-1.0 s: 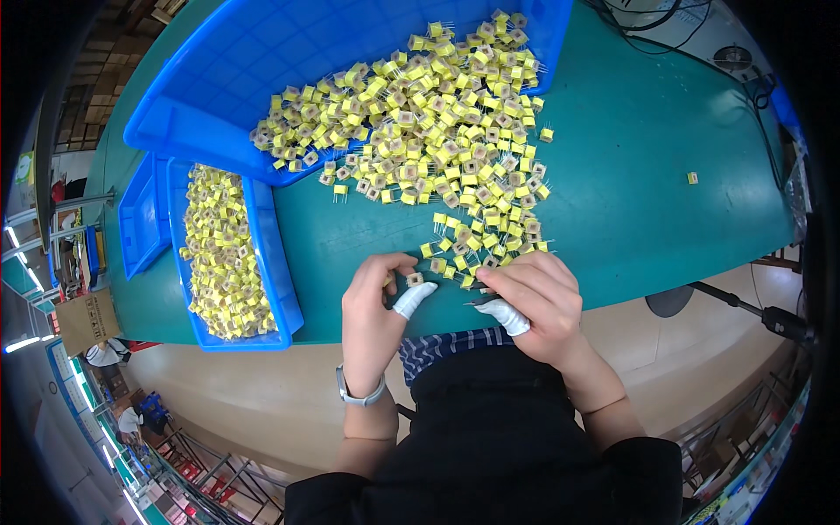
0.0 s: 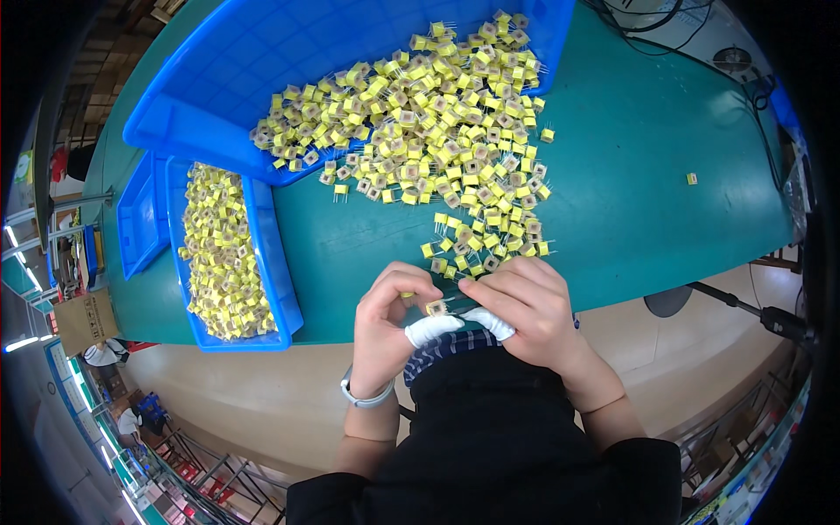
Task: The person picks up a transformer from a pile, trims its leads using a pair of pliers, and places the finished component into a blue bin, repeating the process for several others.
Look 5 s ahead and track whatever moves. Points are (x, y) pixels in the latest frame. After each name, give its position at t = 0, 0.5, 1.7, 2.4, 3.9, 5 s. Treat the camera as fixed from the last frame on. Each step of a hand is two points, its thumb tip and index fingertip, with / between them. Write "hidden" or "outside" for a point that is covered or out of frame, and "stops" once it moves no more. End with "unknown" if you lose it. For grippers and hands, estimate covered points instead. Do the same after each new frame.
small metal pliers: (462, 303) (472, 300) (475, 298) (473, 300) (485, 294) (472, 289)
small yellow transformer: (436, 308) (447, 299) (451, 301) (452, 307) (393, 298) (414, 312)
small yellow transformer: (428, 249) (428, 249) (428, 249) (428, 249) (417, 266) (442, 286)
small yellow transformer: (407, 295) (425, 287) (424, 291) (428, 295) (396, 282) (418, 297)
left hand: (462, 330)/(434, 292) (461, 315)/(437, 285) (445, 308)/(430, 279) (440, 310)/(436, 283) (419, 279)/(407, 256) (449, 301)/(429, 276)
right hand: (477, 314)/(464, 282) (480, 309)/(471, 279) (490, 302)/(480, 276) (494, 306)/(480, 280) (484, 298)/(489, 265) (487, 296)/(479, 271)

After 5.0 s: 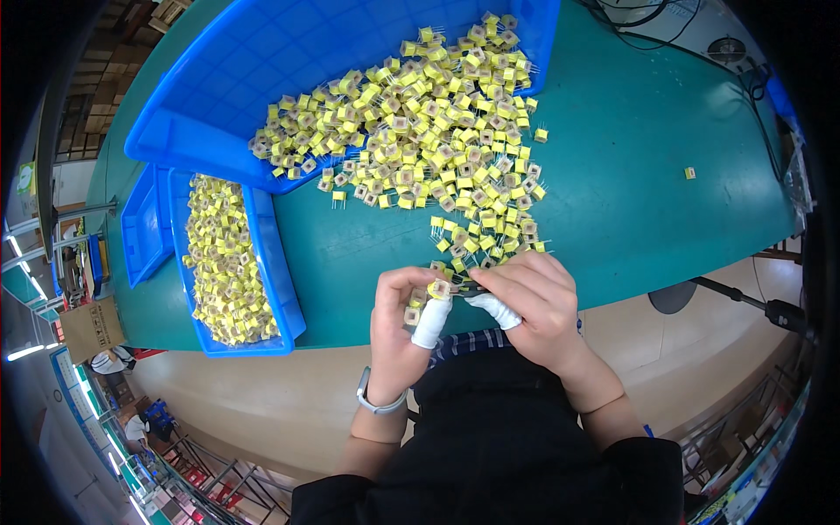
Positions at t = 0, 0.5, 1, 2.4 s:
small yellow transformer: (440, 289) (435, 288) (438, 296) (401, 281)
left hand: (447, 303)/(426, 279) (432, 300)/(431, 277) (430, 296)/(446, 293) (434, 283)/(423, 263)

